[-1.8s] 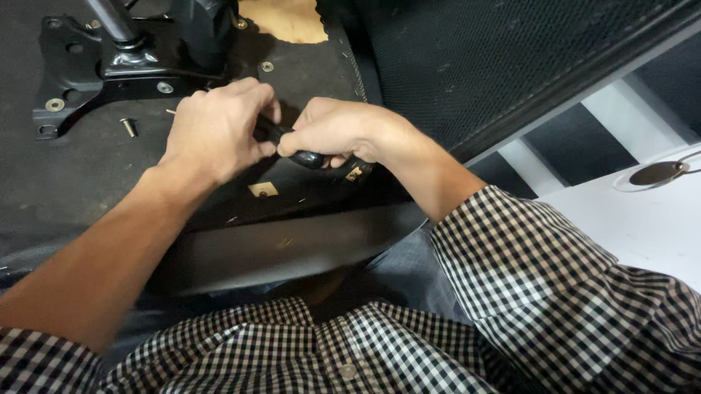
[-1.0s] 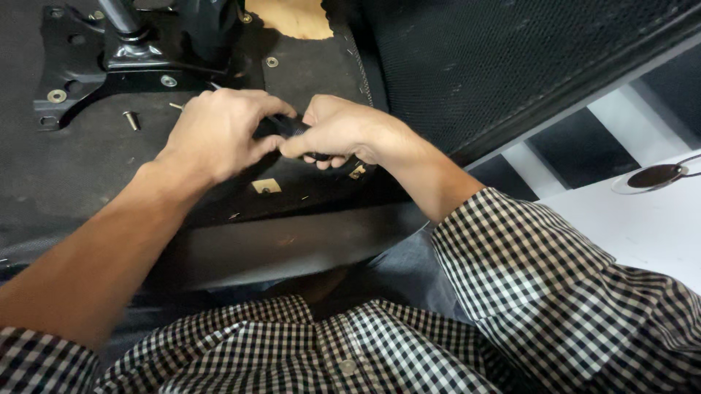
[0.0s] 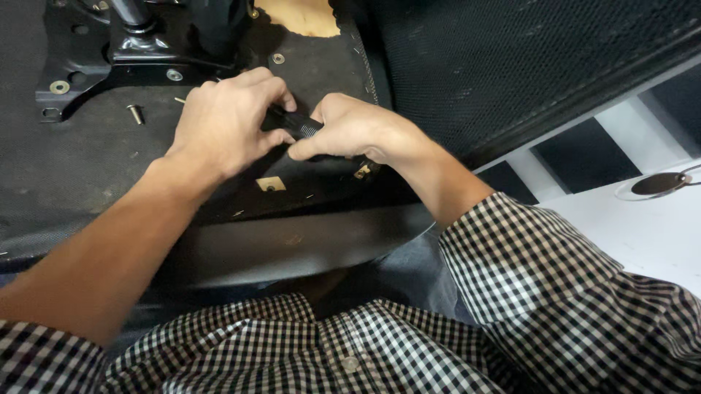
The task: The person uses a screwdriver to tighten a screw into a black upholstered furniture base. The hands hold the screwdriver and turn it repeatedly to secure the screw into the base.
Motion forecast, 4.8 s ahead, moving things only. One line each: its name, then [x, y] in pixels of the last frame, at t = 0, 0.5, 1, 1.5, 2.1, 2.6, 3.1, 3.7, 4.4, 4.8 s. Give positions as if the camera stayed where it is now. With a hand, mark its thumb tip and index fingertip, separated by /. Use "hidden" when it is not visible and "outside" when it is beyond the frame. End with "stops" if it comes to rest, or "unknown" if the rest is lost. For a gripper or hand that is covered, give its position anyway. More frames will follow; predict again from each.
black-handled screwdriver: [288, 119] [284, 129] [284, 121] [280, 121] [281, 128] [280, 129] [281, 129] [282, 125] [282, 128] [284, 133]
left hand: [288, 141]/[283, 107] [285, 155]/[288, 120] [283, 137]/[281, 107] [281, 137]/[277, 105] [292, 153]/[297, 111] [289, 155]/[284, 116] [292, 154]/[302, 109] [282, 149]/[285, 115] [288, 153]/[279, 119] [286, 156]/[285, 120]
right hand: [300, 155]/[324, 153] [284, 161]/[319, 156] [291, 145]/[312, 152] [283, 143]/[318, 146] [299, 158]/[312, 132] [289, 158]/[323, 154] [297, 154]/[312, 152] [286, 159]/[313, 160] [297, 150]/[315, 158] [289, 162]/[322, 161]

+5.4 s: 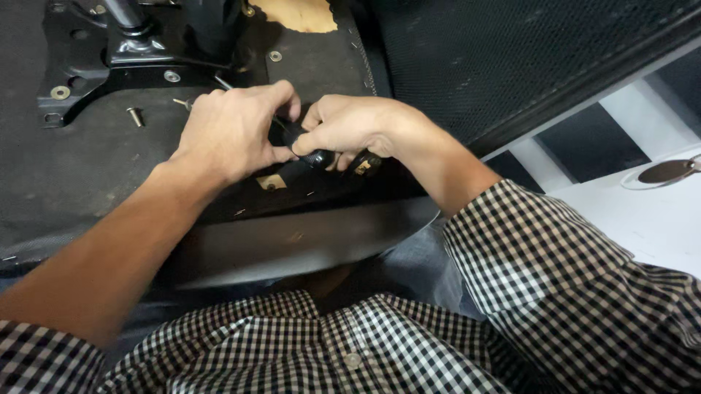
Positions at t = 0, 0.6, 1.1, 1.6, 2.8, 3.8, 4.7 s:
left hand: [292, 154]/[282, 113] [297, 146]/[302, 104] [294, 158]/[301, 124] [287, 151]/[289, 117] [276, 137]/[275, 109] [285, 142]/[286, 106] [291, 146]/[287, 109]
right hand: [288, 151]/[307, 156] [292, 151]/[317, 151] [295, 156]/[320, 157] [294, 158]/[312, 158] [287, 142]/[298, 150] [294, 159]/[307, 127] [304, 135]/[328, 139]

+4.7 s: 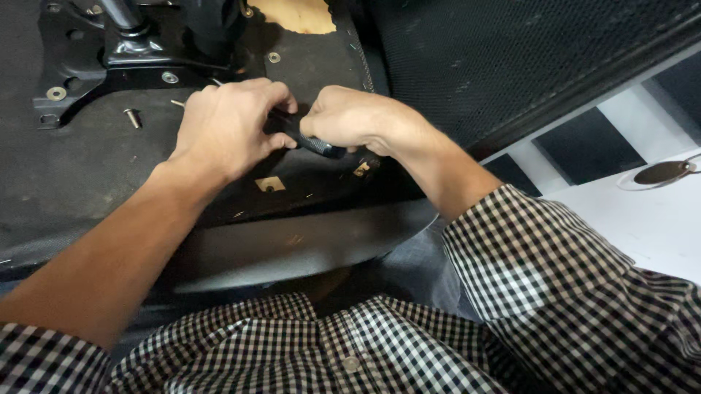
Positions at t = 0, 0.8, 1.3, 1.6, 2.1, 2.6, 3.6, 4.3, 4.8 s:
right hand: [303, 134]/[327, 138] [284, 158]/[311, 145] [290, 157]/[308, 153] [284, 140]/[293, 150] [278, 144]/[291, 152] [291, 151]/[300, 151] [287, 148]/[299, 159] [286, 151]/[299, 154] [278, 149]/[313, 150]

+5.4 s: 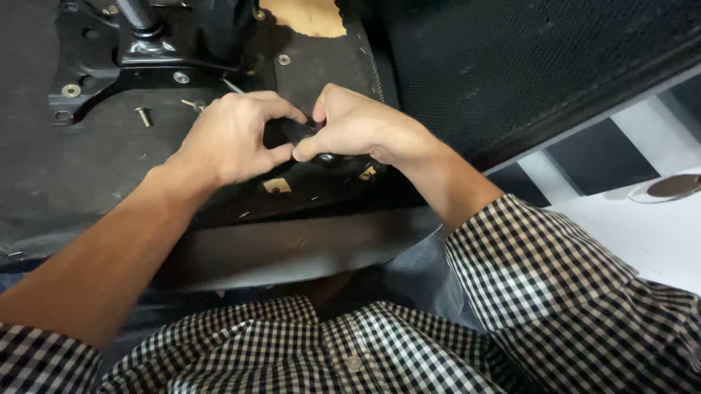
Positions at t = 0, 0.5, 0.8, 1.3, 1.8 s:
left hand: [296, 152]/[300, 119] [295, 149]/[296, 115] [292, 156]/[295, 117] [297, 150]/[295, 105] [295, 152]/[296, 112]
right hand: [299, 149]/[314, 122] [302, 159]/[334, 153] [303, 158]/[311, 138] [304, 159]/[330, 152] [305, 163]/[311, 137]

